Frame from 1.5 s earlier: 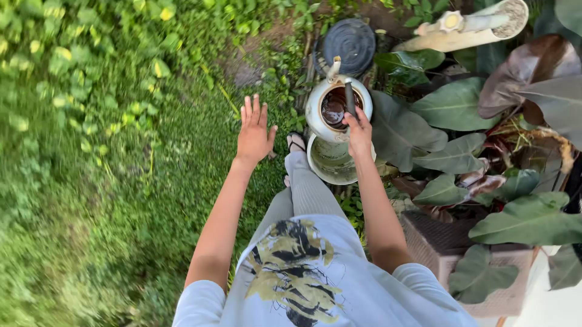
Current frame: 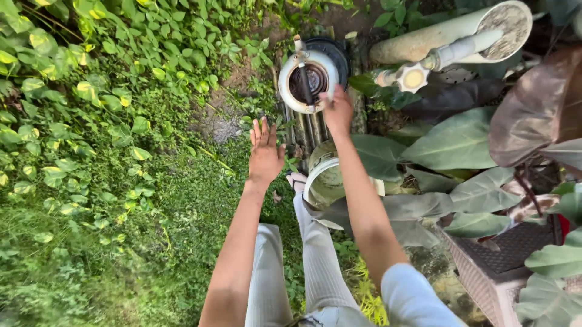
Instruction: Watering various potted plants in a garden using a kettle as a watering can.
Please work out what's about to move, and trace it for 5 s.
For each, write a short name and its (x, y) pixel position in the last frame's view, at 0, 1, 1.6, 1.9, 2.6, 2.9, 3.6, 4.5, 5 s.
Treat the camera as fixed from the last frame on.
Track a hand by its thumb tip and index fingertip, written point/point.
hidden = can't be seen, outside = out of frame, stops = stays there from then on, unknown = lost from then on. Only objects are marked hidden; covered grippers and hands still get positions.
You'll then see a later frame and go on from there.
white metal kettle with black handle: (308, 82) (311, 88) (313, 81) (320, 83) (321, 88) stops
left hand: (281, 145)/(271, 124) (305, 134)/(296, 106) (289, 147)/(283, 123) (291, 147)/(282, 124) (293, 144)/(285, 122) (294, 174)/(292, 151) (271, 251)/(260, 223) (223, 322)/(204, 297) (242, 326)/(228, 302)
right hand: (321, 94)/(334, 85) (408, 111)/(434, 83) (307, 91)/(307, 90) (322, 95)/(322, 90) (328, 132)/(348, 118) (336, 170)/(357, 149) (297, 248)/(323, 221) (289, 308)/(318, 290) (309, 313)/(332, 298)

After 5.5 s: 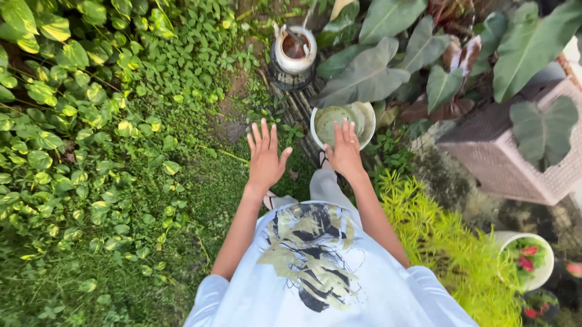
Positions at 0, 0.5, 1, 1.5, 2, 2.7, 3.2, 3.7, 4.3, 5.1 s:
left hand: (290, 148)/(272, 125) (295, 137)/(275, 115) (288, 135)/(264, 112) (273, 132)/(265, 111) (275, 137)/(269, 115) (279, 140)/(267, 118) (283, 142)/(264, 119) (279, 144)/(265, 125) (283, 140)/(269, 120) (285, 137)/(272, 116)
right hand: (326, 146)/(337, 121) (327, 133)/(337, 108) (316, 130)/(328, 103) (308, 130)/(313, 103) (308, 130)/(314, 104) (313, 129)/(317, 104) (312, 128)/(316, 103) (314, 133)/(319, 105) (315, 133)/(319, 103) (310, 132)/(313, 102)

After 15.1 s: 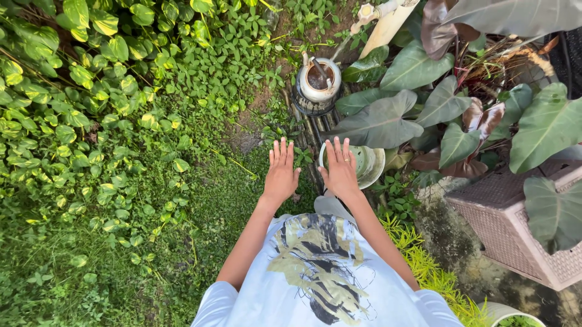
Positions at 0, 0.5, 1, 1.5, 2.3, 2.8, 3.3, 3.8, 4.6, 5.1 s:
white metal kettle with black handle: (319, 79) (319, 79) (319, 79) (319, 79) (319, 79) (319, 79) (319, 79) (318, 75) (280, 136) (203, 203)
left hand: (298, 169)/(289, 142) (301, 168)/(291, 141) (303, 169)/(292, 142) (303, 169)/(294, 142) (321, 111)/(312, 84) (320, 57)/(309, 34) (305, 87)/(299, 69) (302, 105)/(290, 90) (271, 145)/(252, 150) (201, 216)/(190, 224)
right hand: (321, 168)/(328, 140) (317, 161)/(331, 137) (318, 161)/(333, 138) (318, 162)/(332, 139) (343, 105)/(349, 83) (364, 27)/(357, 9) (334, 64)/(348, 48) (314, 80)/(317, 79) (277, 137)/(281, 136) (185, 212)/(186, 206)

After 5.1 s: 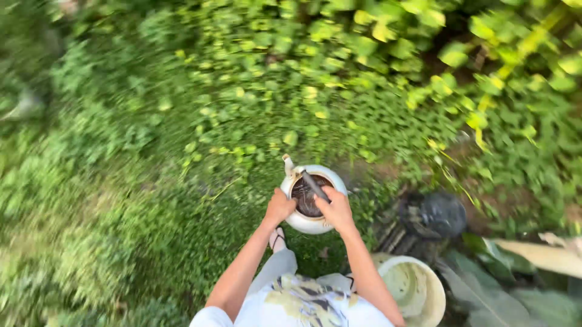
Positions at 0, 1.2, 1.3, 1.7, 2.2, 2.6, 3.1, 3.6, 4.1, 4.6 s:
white metal kettle with black handle: (313, 198) (83, 164) (77, 163) (41, 152) outside outside outside outside outside outside
left hand: (295, 200)/(278, 192) (89, 183)/(82, 198) (84, 183)/(78, 199) (54, 173)/(53, 190) outside outside outside outside outside outside
right hand: (315, 197)/(316, 192) (63, 155)/(68, 155) (56, 154)/(62, 156) (3, 141)/(16, 143) outside outside outside outside outside outside

